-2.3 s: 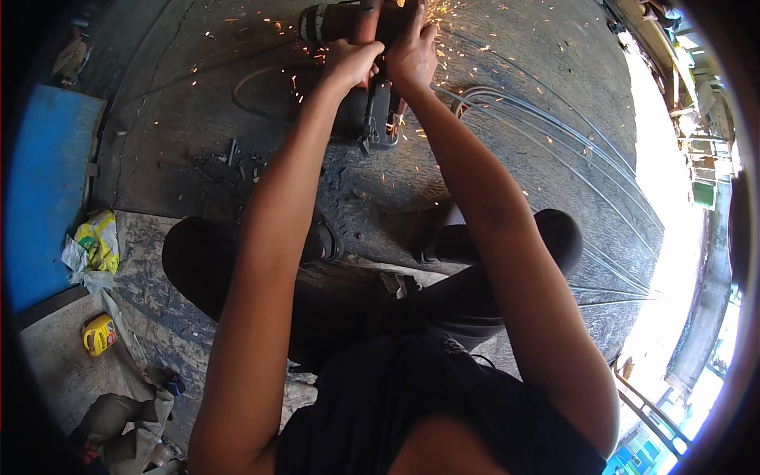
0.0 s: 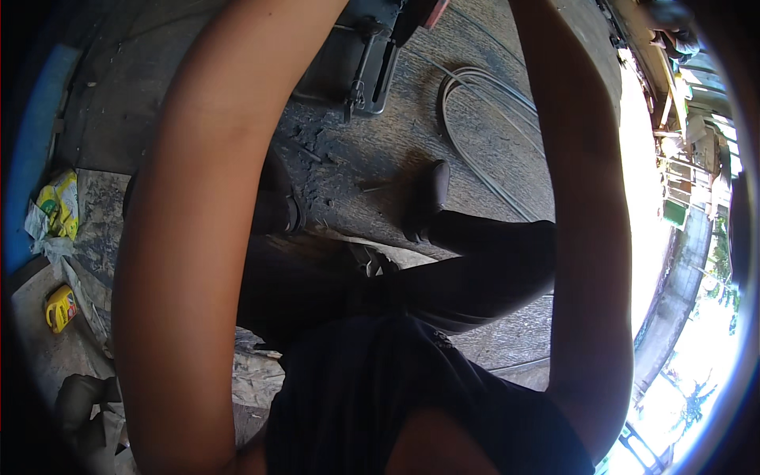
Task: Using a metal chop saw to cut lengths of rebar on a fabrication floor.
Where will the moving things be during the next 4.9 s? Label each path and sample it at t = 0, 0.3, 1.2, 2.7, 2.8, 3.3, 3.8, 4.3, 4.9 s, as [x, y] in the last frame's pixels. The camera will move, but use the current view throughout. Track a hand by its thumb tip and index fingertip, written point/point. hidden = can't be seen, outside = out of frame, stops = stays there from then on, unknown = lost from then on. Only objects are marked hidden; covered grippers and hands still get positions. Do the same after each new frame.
red chop saw head: [425, 12] [430, 2] outside stops
right hand: outside [499, 72]/[486, 67] [345, 114]/[340, 114] [354, 119]/[343, 112] [356, 117]/[343, 109] [349, 113]/[346, 113] [360, 138]/[343, 132] [340, 120]/[336, 118] [342, 128]/[347, 119]

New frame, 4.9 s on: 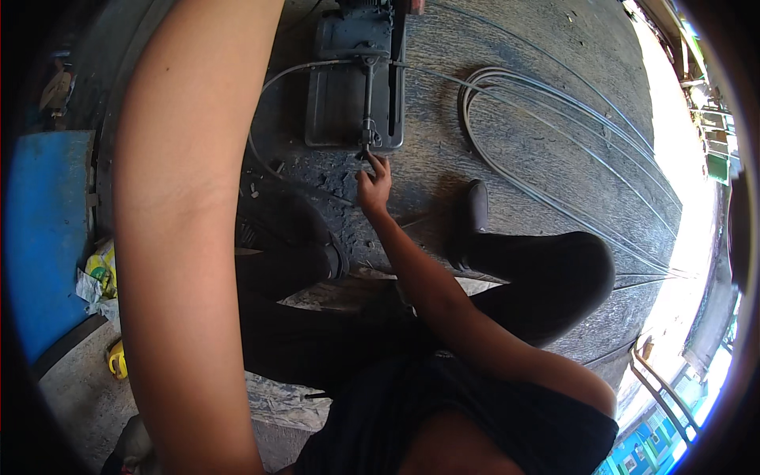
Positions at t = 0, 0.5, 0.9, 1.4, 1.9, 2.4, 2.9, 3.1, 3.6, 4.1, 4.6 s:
short straight rod: [418, 221] hidden hidden hidden hidden hidden hidden hidden hidden [414, 210] [465, 72]
right hand: [366, 167]/[369, 156] [363, 154]/[359, 152] [371, 174]/[355, 173] [394, 167]/[384, 168] [380, 159]/[367, 157] [392, 161]/[386, 164] [388, 164]/[371, 162] [395, 166]/[381, 160] [379, 176]/[374, 181] [440, 215]/[435, 206] [464, 73]/[466, 74]

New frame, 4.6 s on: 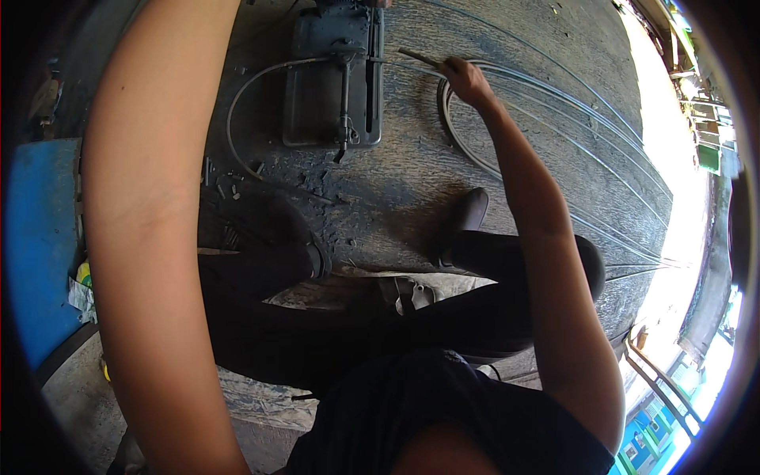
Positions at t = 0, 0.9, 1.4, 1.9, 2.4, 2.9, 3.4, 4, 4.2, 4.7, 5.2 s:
red chop saw head: [380, 4] [381, 5] [379, 4] [380, 2] hidden hidden hidden outside stops
curved rebar piece: [234, 101] [234, 101] [234, 101] [234, 101] [234, 101] [234, 101] [234, 101] [234, 101] [209, 130] [189, 121] [135, 184]
short straight rod: [437, 64] [418, 35] [455, 48] [424, 42] [416, 42] [407, 167] [379, 201] stops
right hand: [442, 66]/[445, 67] [417, 38]/[423, 36] [448, 44]/[449, 40] [438, 40]/[432, 42] [436, 42]/[428, 42] [421, 166]/[413, 171] [390, 175]/[386, 174] [341, 218]/[349, 220] [310, 252]/[319, 256] [295, 264]/[302, 263] [265, 250]/[268, 253]

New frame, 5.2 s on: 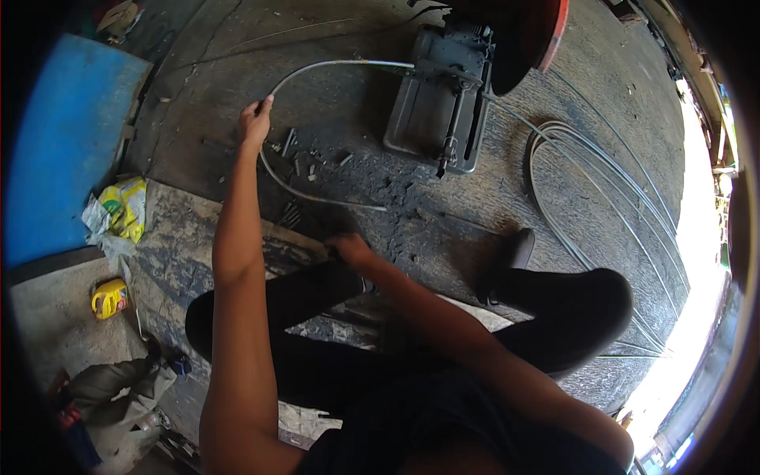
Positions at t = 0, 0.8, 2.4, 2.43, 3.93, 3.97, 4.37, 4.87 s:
curved rebar piece: [264, 107] [294, 255] [208, 270] [205, 271] hidden hidden hidden hidden
long rebar length: [582, 170] [582, 170] [582, 170] [582, 170] [582, 170] [582, 170] [582, 170] [599, 193]
left hand: [270, 95]/[269, 105] [267, 195]/[289, 202] [201, 265]/[211, 266] [198, 265]/[206, 269] [430, 203]/[418, 173] [432, 207]/[421, 176] [424, 170]/[414, 134] [405, 168]/[400, 129]
right hand: [328, 239]/[328, 244] [388, 215]/[378, 216] [278, 179]/[277, 174] [275, 177]/[273, 173] [456, 221]/[452, 225] [456, 222]/[452, 226] [534, 214]/[530, 215] [598, 198]/[593, 192]

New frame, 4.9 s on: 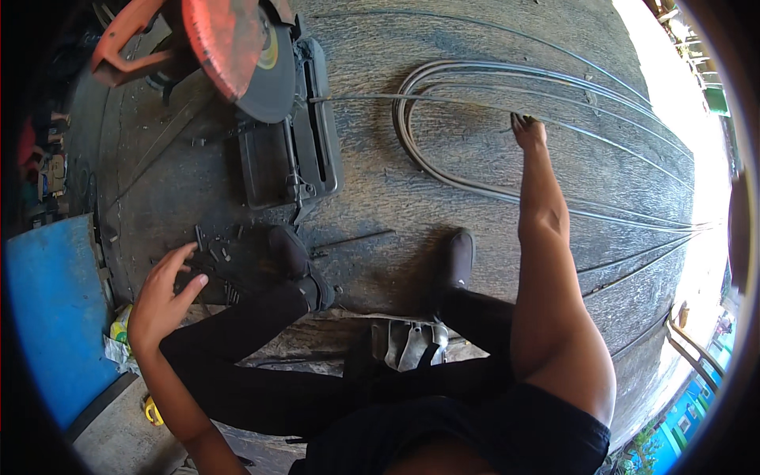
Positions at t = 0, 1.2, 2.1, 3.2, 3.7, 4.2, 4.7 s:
long rebar length: [522, 115] [558, 51] [569, 61] stops
long U-bent rebar: [399, 113] [399, 113] [400, 109] [392, 127] [308, 161] [311, 183] [323, 178]
left hand: [201, 280]/[192, 244] [176, 265]/[169, 229] [193, 284]/[183, 240] [207, 309]/[193, 268] [233, 281]/[217, 251] [224, 273]/[210, 239] [187, 270]/[176, 240]
right hand: [533, 116]/[524, 112] [547, 49]/[557, 50] [428, 157]/[433, 160] [414, 187]/[421, 181] [338, 232]/[344, 216] [343, 244]/[354, 231] [358, 221]/[358, 208]

